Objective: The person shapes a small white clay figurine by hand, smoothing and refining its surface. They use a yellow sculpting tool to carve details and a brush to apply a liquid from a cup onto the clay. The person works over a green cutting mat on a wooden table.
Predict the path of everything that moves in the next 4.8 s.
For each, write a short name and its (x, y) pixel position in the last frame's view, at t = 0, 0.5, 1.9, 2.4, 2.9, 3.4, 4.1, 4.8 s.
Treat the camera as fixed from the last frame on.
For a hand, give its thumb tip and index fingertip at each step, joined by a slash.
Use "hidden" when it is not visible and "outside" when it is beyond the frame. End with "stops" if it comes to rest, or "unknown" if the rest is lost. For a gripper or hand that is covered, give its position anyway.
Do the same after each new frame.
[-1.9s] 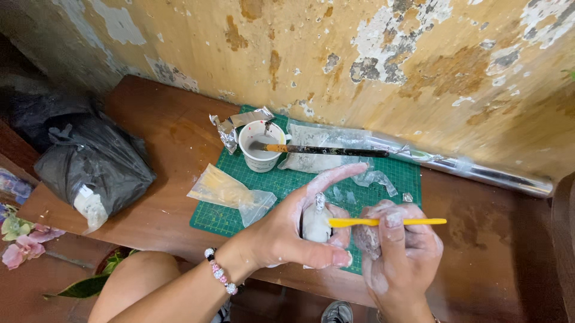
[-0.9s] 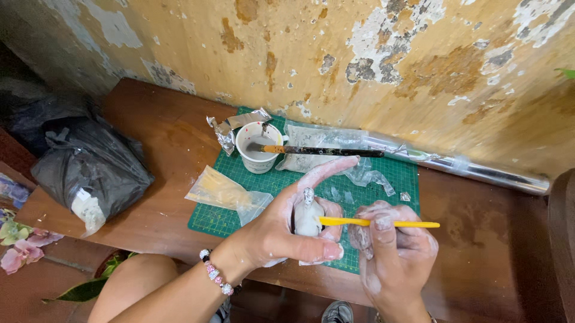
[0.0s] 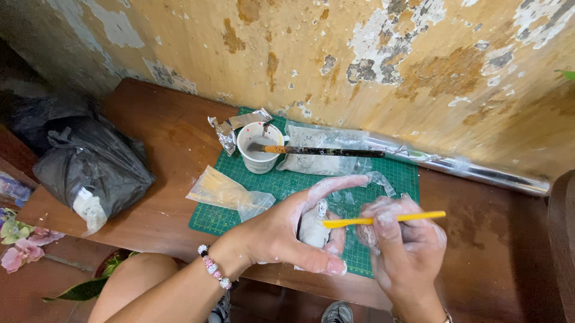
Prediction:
white clay figurine: (314, 227) (314, 218) (312, 204) (312, 200) (314, 196) (315, 197) stops
yellow sculpting tool: (384, 219) (399, 221) (395, 215) (420, 200) (379, 201) (372, 200) (374, 201) (380, 199)
left hand: (337, 270)/(367, 183) (346, 262)/(358, 168) (346, 233)/(347, 166) (333, 190)/(328, 192) (302, 163)/(323, 171) (306, 164)/(325, 168) (307, 166)/(330, 168) (310, 167)/(331, 170)
right hand: (383, 213)/(371, 219) (398, 221)/(386, 216) (390, 215)/(391, 216) (418, 196)/(413, 199) (370, 199)/(371, 203) (366, 199)/(368, 202) (366, 200)/(370, 204) (370, 197)/(375, 204)

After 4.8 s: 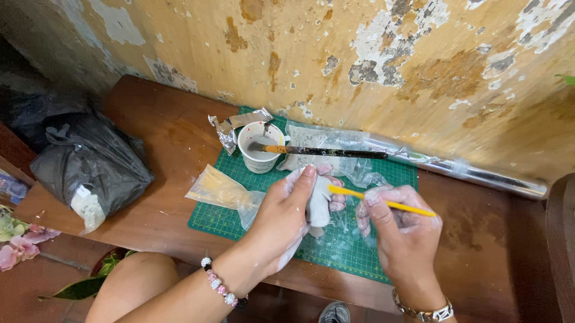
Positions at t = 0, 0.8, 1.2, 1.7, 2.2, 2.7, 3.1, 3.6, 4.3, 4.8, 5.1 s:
white clay figurine: (319, 201) (308, 191) (309, 191) (311, 193) (310, 192) (312, 193) (312, 194) (312, 192) (308, 189) (310, 194) (318, 198)
yellow sculpting tool: (382, 201) (348, 229) (350, 228) (347, 227) (345, 227) (344, 228) (342, 232) (339, 233) (343, 235) (361, 231) (384, 210)
left hand: (312, 168)/(332, 172) (289, 158)/(316, 164) (290, 158)/(315, 163) (293, 159)/(316, 168) (293, 160)/(316, 166) (294, 160)/(323, 172) (296, 164)/(317, 164) (297, 164)/(317, 161) (290, 158)/(314, 162) (299, 162)/(320, 167) (307, 164)/(334, 167)
right hand: (372, 199)/(376, 206) (332, 221)/(340, 220) (335, 219)/(344, 222) (332, 217)/(340, 221) (332, 218)/(339, 222) (330, 217)/(337, 219) (326, 223)/(336, 223) (324, 223)/(336, 225) (328, 225)/(335, 224) (345, 226)/(352, 225) (377, 207)/(377, 210)

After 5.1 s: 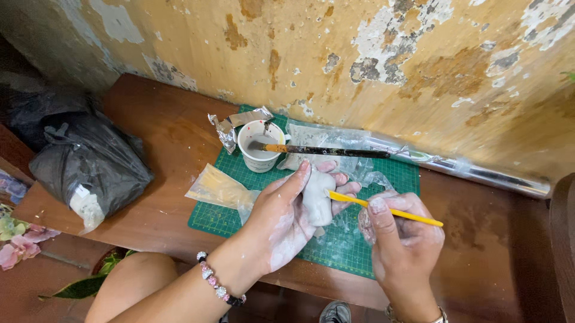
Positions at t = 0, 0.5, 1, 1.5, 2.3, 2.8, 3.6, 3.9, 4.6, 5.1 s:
white clay figurine: (318, 197) (320, 200) (320, 201) (317, 200) (322, 204) (321, 210) (320, 218) stops
left hand: (307, 163)/(334, 166) (311, 166)/(340, 168) (312, 168)/(338, 172) (309, 167)/(332, 169) (316, 168)/(334, 180) (314, 166)/(345, 192) (327, 180)/(336, 202) (325, 179)/(337, 200) (324, 179)/(334, 199) (324, 179)/(332, 198)
right hand: (377, 206)/(378, 209) (378, 202)/(384, 207) (375, 201)/(380, 208) (371, 198)/(377, 209) (385, 208)/(384, 215) (376, 209)/(375, 214) (368, 211)/(371, 215) (374, 214)/(378, 217) (365, 213)/(368, 218) (361, 214)/(366, 219)

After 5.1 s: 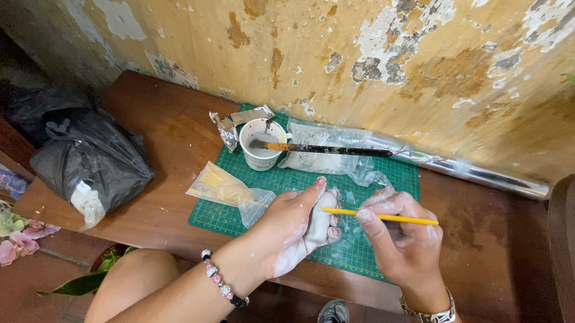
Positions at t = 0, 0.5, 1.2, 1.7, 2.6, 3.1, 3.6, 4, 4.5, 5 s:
white clay figurine: (321, 216) (315, 205) (315, 204) (314, 203) (305, 208) (298, 213) (303, 213) (304, 213) (312, 224) (312, 224)
yellow sculpting tool: (379, 216) (368, 230) (368, 234) (363, 238) (355, 240) (351, 246) (355, 249) (356, 247) (374, 221) (368, 226)
left hand: (325, 178)/(333, 197) (309, 172)/(327, 187) (309, 170)/(325, 187) (306, 167)/(325, 191) (302, 158)/(328, 189) (317, 173)/(312, 196) (317, 172)/(312, 197) (312, 167)/(316, 197) (324, 180)/(330, 208) (321, 180)/(331, 210)
right hand: (363, 212)/(368, 217) (350, 226)/(356, 226) (348, 228)/(356, 232) (344, 232)/(351, 233) (338, 236)/(343, 229) (335, 244)/(337, 237) (335, 243)/(339, 240) (337, 244)/(342, 244) (360, 219)/(361, 220) (351, 225)/(358, 228)

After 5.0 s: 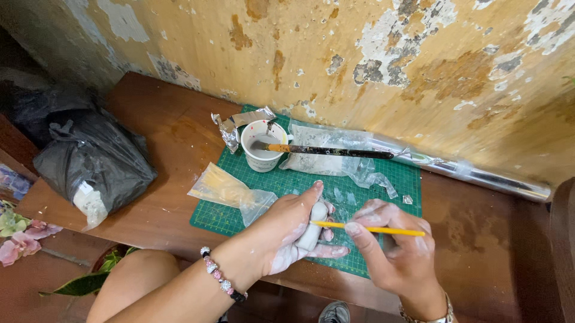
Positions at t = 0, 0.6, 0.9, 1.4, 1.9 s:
white clay figurine: (313, 225) (307, 213) (309, 209) (308, 204) (307, 198)
yellow sculpting tool: (369, 228) (370, 207) (377, 204) (376, 189) (386, 184)
left hand: (322, 181)/(332, 211) (314, 176)/(325, 197) (323, 170)/(325, 193) (315, 174)/(324, 194) (298, 165)/(328, 190)
right hand: (352, 226)/(358, 230) (354, 205)/(357, 208) (365, 202)/(372, 206) (370, 186)/(374, 196) (383, 179)/(379, 182)

